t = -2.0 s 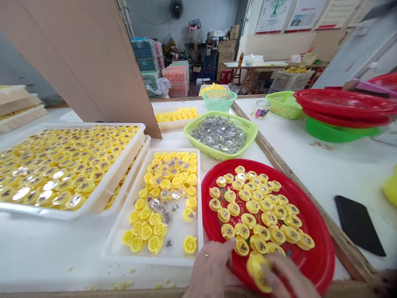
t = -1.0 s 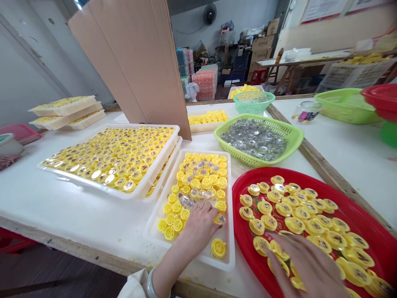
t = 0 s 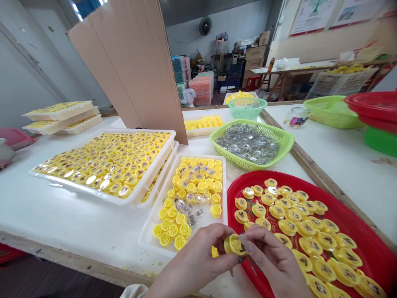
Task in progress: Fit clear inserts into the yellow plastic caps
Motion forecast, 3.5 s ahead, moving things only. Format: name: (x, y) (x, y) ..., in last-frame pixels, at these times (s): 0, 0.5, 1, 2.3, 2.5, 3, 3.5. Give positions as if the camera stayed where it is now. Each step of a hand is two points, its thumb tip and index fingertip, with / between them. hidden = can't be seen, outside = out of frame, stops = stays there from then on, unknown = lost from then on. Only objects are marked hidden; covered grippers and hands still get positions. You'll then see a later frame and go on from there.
yellow plastic cap: (234, 244) (240, 251) (244, 258) (274, 214) hidden hidden hidden
yellow plastic cap: (215, 252) (215, 252) (215, 252) (209, 247) (200, 238) (194, 227) (204, 227)
clear plastic insert: hidden hidden hidden hidden hidden (215, 202) (218, 216)
left hand: (242, 258)/(243, 249) (238, 245)/(246, 249) (235, 238)/(236, 223) (211, 256)/(215, 243) (199, 246)/(202, 231) (195, 236)/(197, 218) (217, 234)/(209, 221)
right hand: (245, 241)/(243, 242) (247, 240)/(244, 226) (248, 239)/(244, 220) (259, 208)/(260, 203) (218, 207)/(220, 205) (211, 199)/(211, 201) (223, 215)/(225, 217)

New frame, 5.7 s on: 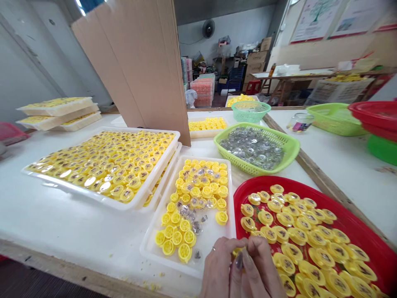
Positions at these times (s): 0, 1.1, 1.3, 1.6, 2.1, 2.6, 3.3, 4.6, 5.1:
yellow plastic cap: (238, 252) (252, 246) (255, 244) (255, 244) (255, 244) hidden hidden hidden hidden
yellow plastic cap: (221, 218) (221, 218) (221, 218) (221, 218) (219, 228) (181, 236) (206, 238) (224, 252) hidden
clear plastic insert: (238, 252) (250, 245) hidden hidden hidden hidden hidden hidden hidden
clear plastic insert: hidden hidden hidden hidden hidden (210, 204) (228, 230) (226, 252) hidden
left hand: (236, 255)/(243, 248) (198, 223)/(201, 216) (191, 224)/(196, 216) (215, 228)/(217, 215) (219, 234)/(218, 225) (181, 241)/(181, 222) (217, 245)/(211, 231) (227, 254)/(230, 247) unknown

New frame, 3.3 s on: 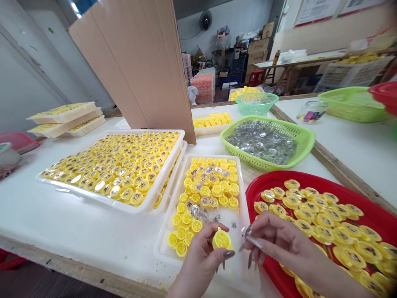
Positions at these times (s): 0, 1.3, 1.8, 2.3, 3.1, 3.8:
yellow plastic cap: (221, 241) (244, 256) hidden hidden (292, 276) hidden
clear plastic insert: (246, 233) (244, 255) hidden hidden hidden hidden
left hand: (236, 249)/(226, 232) (248, 259)/(248, 250) unknown

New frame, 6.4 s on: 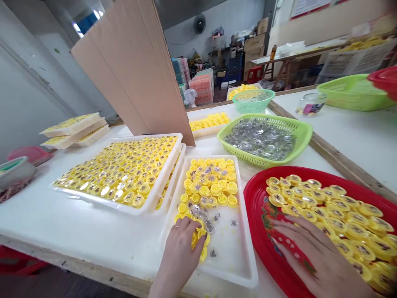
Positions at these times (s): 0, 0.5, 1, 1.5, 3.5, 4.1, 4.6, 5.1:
yellow plastic cap: (202, 235) (203, 237) (210, 237) (225, 240) (245, 246) (244, 258) (282, 241) (275, 244)
clear plastic insert: (234, 223) (231, 218) (234, 224) (252, 242) (248, 247) (247, 260) (283, 240) (280, 242)
left hand: (200, 234)/(201, 231) (206, 240)/(199, 233) (209, 240)/(208, 233) (236, 248)/(228, 232) (250, 250)/(251, 241) (245, 266)/(237, 235) (217, 242)/(222, 230) (189, 247)/(203, 244)

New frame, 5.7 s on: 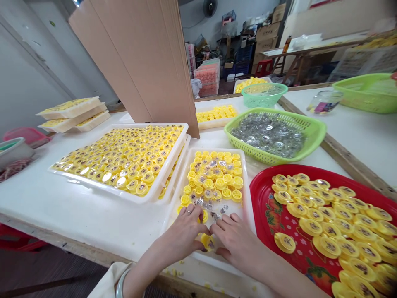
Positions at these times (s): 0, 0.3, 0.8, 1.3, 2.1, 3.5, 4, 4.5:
yellow plastic cap: (206, 240) (210, 239) (227, 231) (243, 220) (250, 225) (252, 229) (244, 220) hidden
clear plastic insert: (214, 240) (213, 237) (236, 228) (254, 216) (254, 222) (255, 227) hidden hidden
left hand: (202, 246)/(209, 237) (210, 249)/(212, 235) (232, 240)/(232, 226) (237, 223)/(242, 208) (240, 219)/(248, 218) (250, 229)/(257, 234) (234, 211)/(236, 208) unknown
right hand: (218, 247)/(215, 238) (222, 242)/(218, 247) (243, 239)/(237, 228) (263, 216)/(256, 206) (260, 220)/(260, 227) (262, 225)/(262, 238) (253, 212)/(250, 222) (267, 204)/(262, 207)

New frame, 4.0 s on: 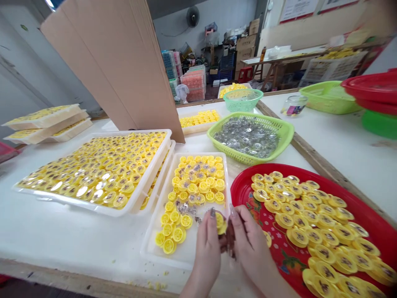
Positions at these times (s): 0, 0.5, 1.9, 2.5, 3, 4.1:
yellow plastic cap: (219, 222) hidden (169, 268) (197, 218) (227, 222) (229, 212)
clear plastic insert: hidden hidden hidden (205, 228) (237, 214) (235, 212)
right hand: (226, 212)/(225, 223) (239, 203)/(236, 207) (215, 263)/(212, 249) (220, 259)/(210, 253) (242, 211)/(237, 209) (242, 209)/(241, 198)

